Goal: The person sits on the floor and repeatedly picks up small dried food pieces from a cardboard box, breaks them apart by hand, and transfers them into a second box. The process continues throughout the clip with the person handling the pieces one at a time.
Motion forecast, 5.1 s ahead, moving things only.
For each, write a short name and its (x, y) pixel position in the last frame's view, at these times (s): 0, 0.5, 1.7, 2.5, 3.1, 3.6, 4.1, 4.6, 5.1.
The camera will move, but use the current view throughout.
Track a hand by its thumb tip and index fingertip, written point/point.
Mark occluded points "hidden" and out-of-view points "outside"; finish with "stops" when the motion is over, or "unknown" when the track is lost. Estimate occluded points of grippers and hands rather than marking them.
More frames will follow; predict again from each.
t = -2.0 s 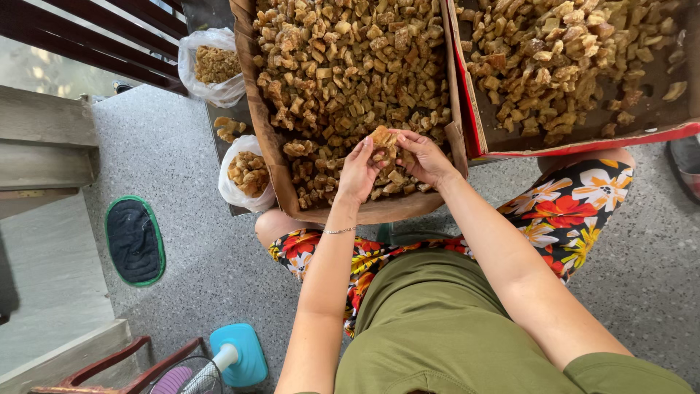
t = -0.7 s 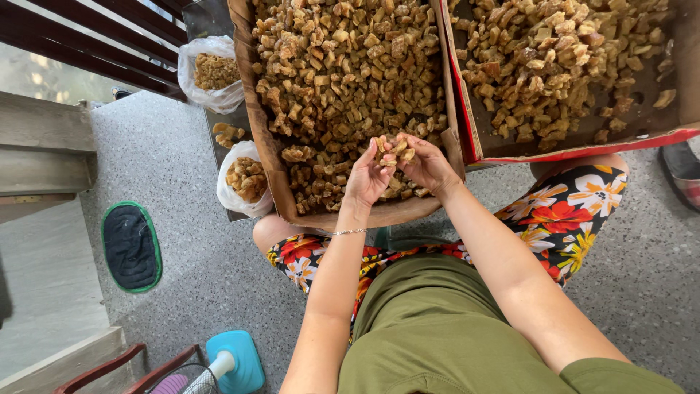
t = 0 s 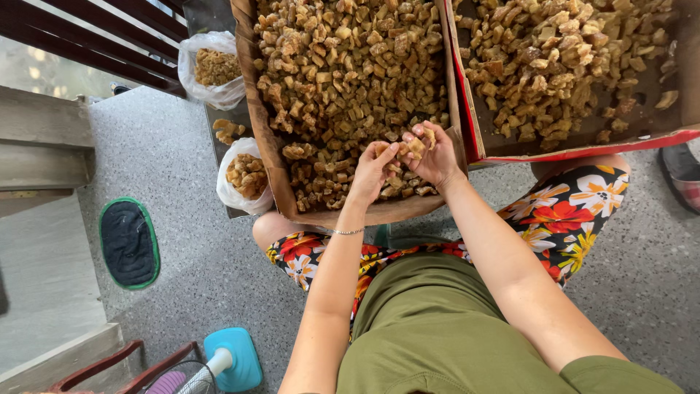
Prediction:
handful of dried food pieces: (411, 148) (382, 146) (386, 149) (393, 143) (405, 145) (428, 138) (417, 134) (410, 151) (408, 146)
left hand: (393, 144)/(390, 147) (386, 147)/(380, 132) (371, 142)/(384, 142) (395, 151)/(382, 129) (379, 141)/(391, 133) (368, 151)/(360, 134) (369, 172)/(368, 161) (401, 126)/(407, 120) (386, 139)/(392, 118)
right hand: (426, 121)/(423, 134) (394, 142)/(389, 146) (403, 141)/(393, 140) (402, 139)/(400, 133) (419, 122)/(404, 123) (431, 114)/(426, 111) (443, 109)/(416, 104) (428, 118)/(394, 125) (424, 120)/(396, 115)

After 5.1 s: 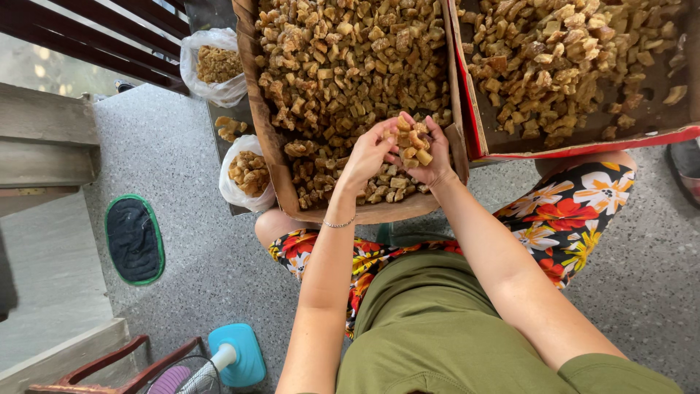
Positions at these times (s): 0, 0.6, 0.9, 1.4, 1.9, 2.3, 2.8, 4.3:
handful of dried food pieces: (412, 143) (419, 136) (445, 110) hidden hidden hidden hidden hidden
handful of dried food pieces: hidden hidden hidden hidden (401, 143) (414, 143) (431, 129) (410, 139)
left hand: (390, 136)/(396, 115) (390, 170)/(382, 146) (407, 199)/(393, 167) (383, 187)/(390, 169) (394, 151)/(396, 128) (399, 150)/(394, 109) (437, 189)/(436, 174) (394, 132)/(397, 120)
right hand: (429, 118)/(401, 112) (440, 109)/(414, 106) (474, 81)/(441, 87) (532, 20)/(509, 23) (426, 114)/(401, 114) (435, 117)/(398, 119) (441, 106)/(426, 103) (420, 119)/(396, 122)

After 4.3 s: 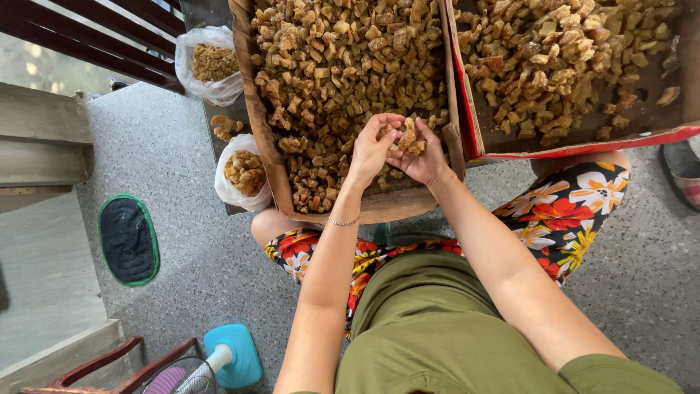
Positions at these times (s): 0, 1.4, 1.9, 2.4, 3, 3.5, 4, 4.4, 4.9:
handful of dried food pieces: hidden hidden hidden (380, 164) (395, 141) (415, 141) (429, 132) (424, 134) (415, 145)
left hand: (393, 130)/(397, 118) (364, 156)/(349, 135) (344, 189)/(313, 168) (389, 168)/(377, 150) (371, 119)/(385, 118) (403, 129)/(411, 116) (405, 172)/(392, 142) (363, 169)/(359, 160) (407, 140)/(405, 119)
right hand: (419, 118)/(396, 120) (426, 114)/(410, 120) outside (412, 125)/(405, 120) (428, 119)/(396, 122) (431, 118)/(398, 121) (439, 112)/(432, 108) (445, 106)/(420, 105) (430, 112)/(401, 114)

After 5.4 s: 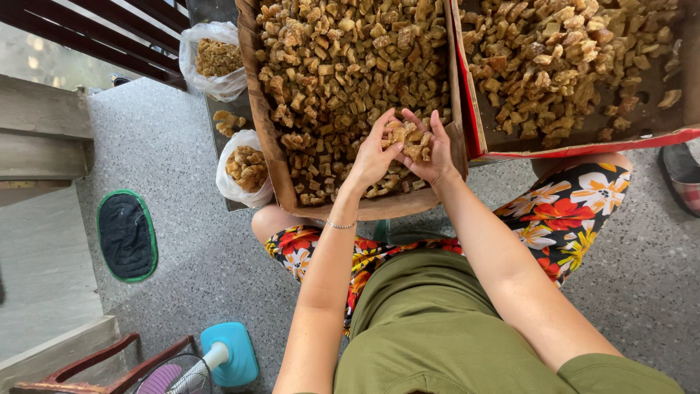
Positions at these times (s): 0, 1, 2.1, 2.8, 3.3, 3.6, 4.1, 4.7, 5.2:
handful of dried food pieces: (409, 139) (417, 141) (409, 143) (566, 3) hidden hidden hidden hidden hidden
clump of dried food pieces: (296, 141) (296, 141) (296, 141) (301, 147) (344, 140) (379, 146) (389, 141) (390, 147) (396, 145)
left hand: (401, 141)/(394, 114) (395, 138)/(387, 132) (373, 134)/(371, 123) (313, 152)/(282, 131) (351, 151)/(334, 135) (390, 157)/(373, 131) (378, 152)/(378, 129) (380, 136)/(385, 134) (388, 141)/(385, 129)
right hand: (438, 112)/(405, 112) (428, 118)/(411, 121) (416, 120)/(407, 113) outside (407, 120)/(400, 118) (398, 138)/(390, 135) (411, 130)/(398, 126) (405, 134)/(395, 130) (405, 135)/(396, 133)

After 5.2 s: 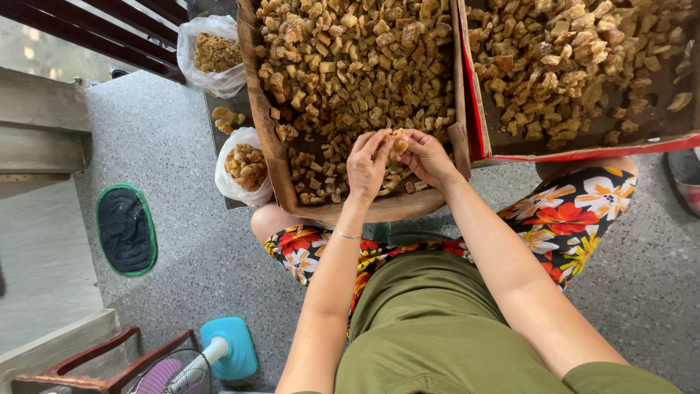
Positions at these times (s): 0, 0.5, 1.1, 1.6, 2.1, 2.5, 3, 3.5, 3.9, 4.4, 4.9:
clump of dried food pieces: (397, 146) (394, 147) (410, 136) (406, 139) (410, 151) (419, 149) (416, 134) (395, 150) (395, 148) (400, 142) (387, 149)
left hand: (389, 141)/(386, 128) (376, 136)/(384, 131) (401, 146)/(398, 132) (407, 156)/(401, 139) (421, 149)/(411, 154) (420, 151)/(409, 158) (394, 140)/(390, 132) (389, 139)/(396, 134) (392, 141)/(395, 141) (398, 142)/(394, 135) (380, 138)/(389, 132)
right hand: (406, 135)/(397, 133) (405, 137)/(395, 131) (422, 119)/(406, 121) (418, 121)/(393, 127) (417, 121)/(414, 124) (428, 118)/(426, 122) (428, 118)/(410, 116) (419, 122)/(401, 123) (409, 129)/(405, 130) (408, 131)/(402, 132) (421, 122)/(408, 124)

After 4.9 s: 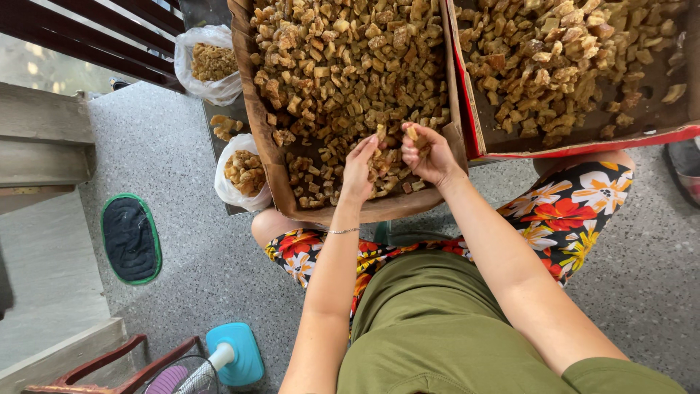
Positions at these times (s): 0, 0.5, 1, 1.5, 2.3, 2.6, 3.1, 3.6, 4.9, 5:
clump of dried food pieces: (383, 151) (392, 150) (379, 148) (396, 145) (404, 144) (410, 146) (383, 148) (393, 151) (387, 147) (393, 147)
left hand: (375, 140)/(384, 134) (380, 141)/(384, 128) (365, 139)/(371, 131) (388, 141)/(382, 135) (393, 149)/(400, 144) (394, 145)/(395, 134) (367, 136)/(387, 138) (372, 139)/(391, 141) (392, 153)/(383, 137) (387, 146)/(381, 135)
right hand: (416, 123)/(403, 125) (426, 116)/(409, 126) (397, 139)/(386, 135) (410, 124)/(394, 135) (421, 119)/(410, 124) (431, 115)/(411, 120) (399, 140)/(388, 130) (415, 121)/(399, 131) (399, 134)/(393, 139) (405, 133)/(395, 135)

